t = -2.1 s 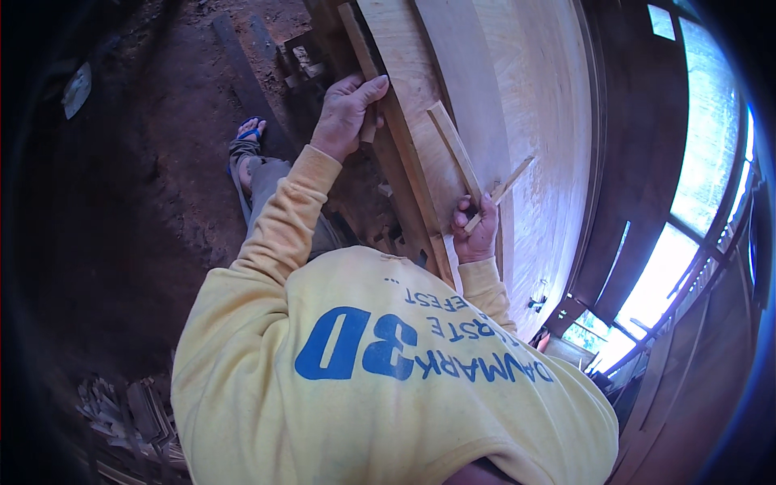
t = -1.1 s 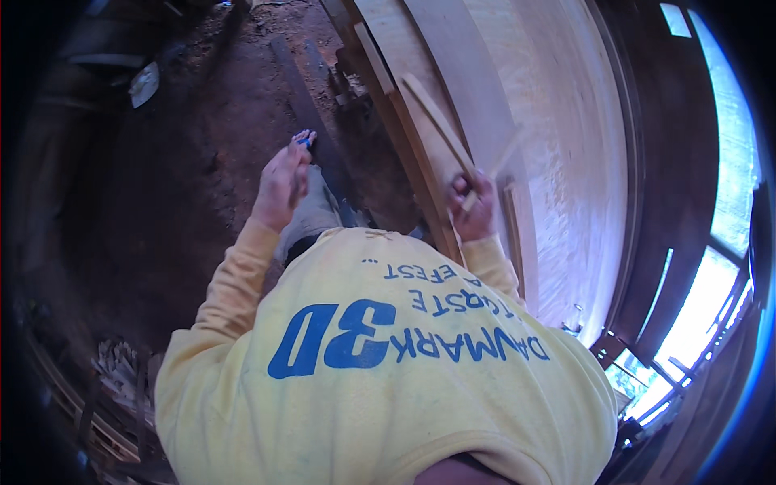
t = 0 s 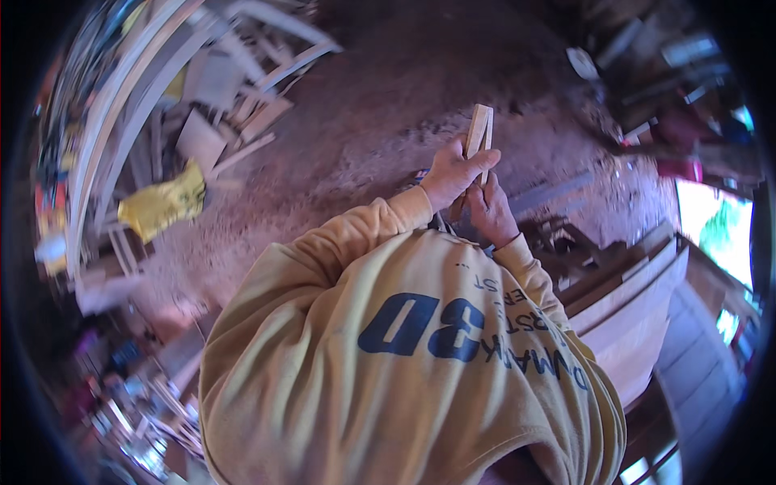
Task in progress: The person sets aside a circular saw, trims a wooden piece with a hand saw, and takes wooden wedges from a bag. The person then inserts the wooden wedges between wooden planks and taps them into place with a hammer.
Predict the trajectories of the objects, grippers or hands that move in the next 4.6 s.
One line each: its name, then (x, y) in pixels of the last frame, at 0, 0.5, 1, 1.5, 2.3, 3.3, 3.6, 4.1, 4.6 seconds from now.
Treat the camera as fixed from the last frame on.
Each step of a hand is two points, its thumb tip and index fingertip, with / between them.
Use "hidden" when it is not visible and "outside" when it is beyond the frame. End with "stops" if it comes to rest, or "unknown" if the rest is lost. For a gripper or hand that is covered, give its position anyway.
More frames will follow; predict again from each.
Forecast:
bunch of short wooden strips: (479, 143) (380, 172) (240, 229) (211, 265) (153, 272) (134, 222) hidden hidden hidden
left hand: (492, 148)/(484, 150) (393, 170)/(390, 162) (237, 220)/(238, 218) (206, 257)/(208, 254) (147, 267)/(147, 267) (131, 229)/(136, 231) (87, 218)/(92, 218) (112, 59)/(109, 50) (124, 42)/(125, 31)
right hand: (469, 191)/(477, 184) (408, 209)/(408, 199) (310, 217)/(319, 210) (196, 137)/(201, 124) (187, 149)/(190, 140) (193, 173)/(199, 168) (209, 170)/(219, 170) (274, 144)/(281, 150) (272, 181)/(280, 184)

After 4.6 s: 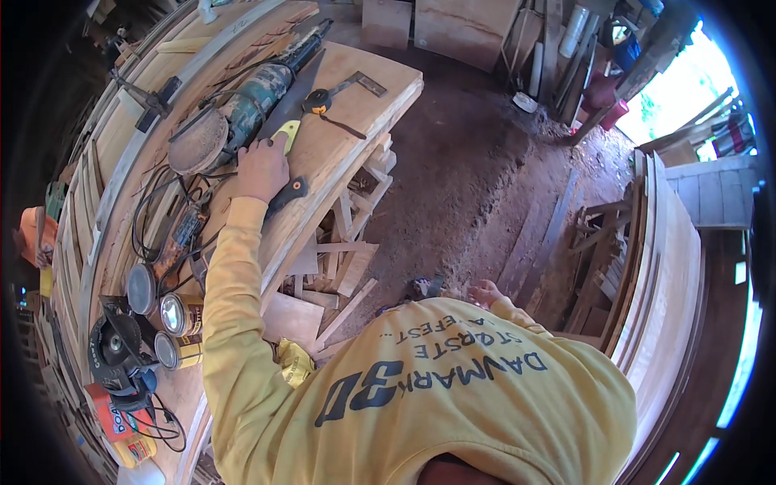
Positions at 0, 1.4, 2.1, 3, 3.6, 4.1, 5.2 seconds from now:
hand saw with yellow and black handle: (289, 126) (642, 282) (654, 198) (640, 188) (615, 196) (575, 205) (572, 201)
metal try square: (363, 81) (363, 81) (363, 81) (363, 81) (363, 81) (363, 81) outside
left hand: (281, 156)/(280, 140) (631, 289)/(633, 281) (654, 212)/(650, 200) (618, 185)/(615, 182) (613, 186)/(609, 180) (500, 106)/(495, 103) (463, 5)/outside
right hand: (468, 282)/(470, 283) (629, 302)/(626, 305) (649, 213)/(647, 221) (637, 204)/(638, 204) (617, 221)/(618, 220) (584, 219)/(587, 221) (577, 215)/(577, 215)

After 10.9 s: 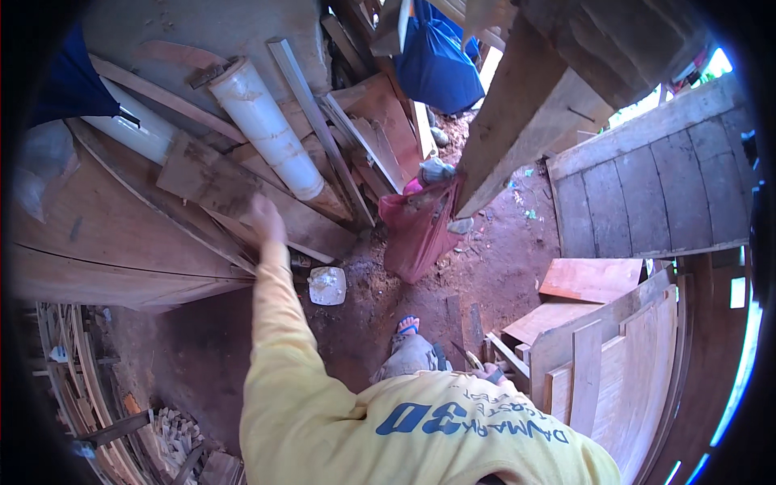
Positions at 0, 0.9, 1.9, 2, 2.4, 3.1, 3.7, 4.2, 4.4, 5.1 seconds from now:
hand saw with yellow and black handle: hidden (513, 428) (529, 482) outside (535, 474) (537, 468) (540, 466) (542, 460) (539, 465) (534, 457)
left hand: (276, 197)/(267, 191) (467, 404)/(468, 397) outside/(532, 483) outside/(531, 483) (534, 471)/(530, 462) (540, 468)/(537, 454) (540, 465)/(536, 451) (543, 461)/(539, 450) (540, 465)/(535, 452) (541, 453)/(538, 437)

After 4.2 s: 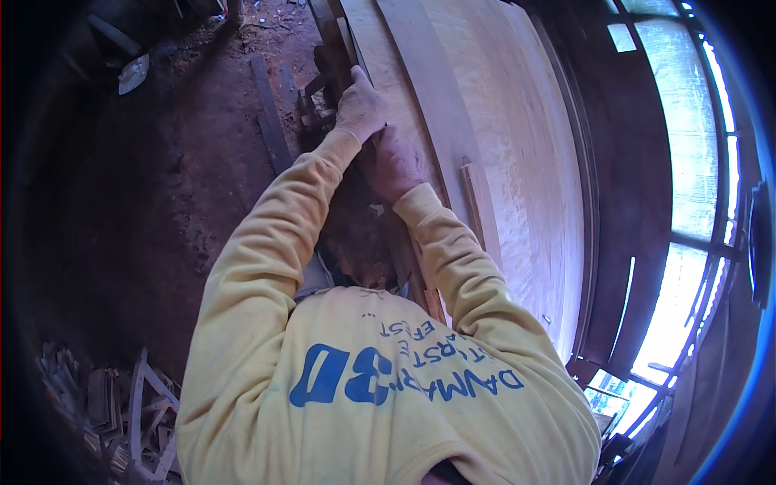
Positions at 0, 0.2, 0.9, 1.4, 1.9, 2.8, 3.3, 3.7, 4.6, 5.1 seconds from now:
hand saw with yellow and black handle: (366, 82) (371, 102) (353, 91) (359, 91) (374, 110) (377, 108) (377, 99) (409, 143) (394, 122) (381, 129)
left hand: (373, 91)/(354, 73) (375, 108)/(352, 85) (367, 94)/(350, 70) (363, 104)/(346, 76) (375, 113)/(355, 87) (345, 21)/(341, 23) (348, 15)/(346, 21) (349, 19)/(347, 23) (381, 59)/(357, 46) (371, 94)/(359, 67)
right hand: (369, 155)/(384, 136) (374, 169)/(387, 150) (371, 152)/(384, 136) (372, 163)/(382, 147) (380, 177)/(394, 159) (385, 138)/(397, 138) (389, 134)/(399, 136) (420, 190)/(423, 195) (398, 149)/(407, 148) (382, 156)/(398, 155)

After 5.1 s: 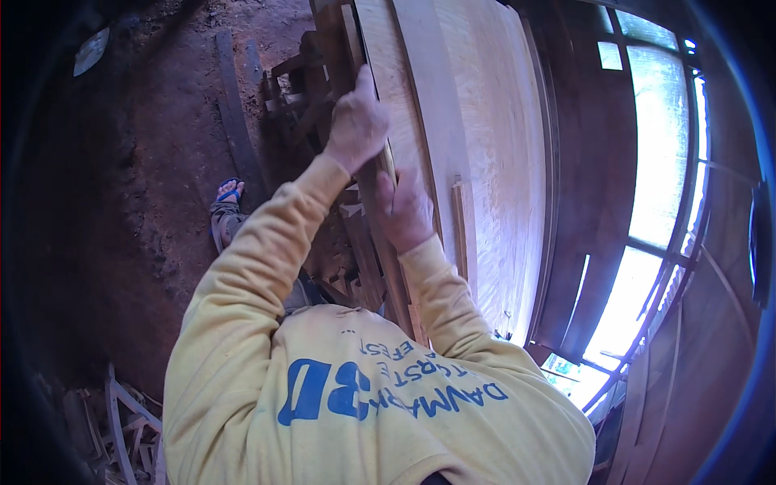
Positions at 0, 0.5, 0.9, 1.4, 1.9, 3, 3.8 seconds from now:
hand saw with yellow and black handle: (383, 145) (378, 144) (377, 142) (369, 150) (445, 191) (434, 128) (450, 83)
left hand: (376, 102)/(365, 67) (371, 102)/(358, 67) (372, 104)/(360, 67) (369, 105)/(355, 73) (364, 59)/(356, 57) (346, 18)/(343, 18) (345, 29)/(333, 36)
right hand: (383, 178)/(397, 175) (369, 192)/(393, 177) (367, 197)/(387, 169) (372, 199)/(390, 178) (434, 233)/(439, 227) (427, 160)/(431, 159) (437, 93)/(429, 96)

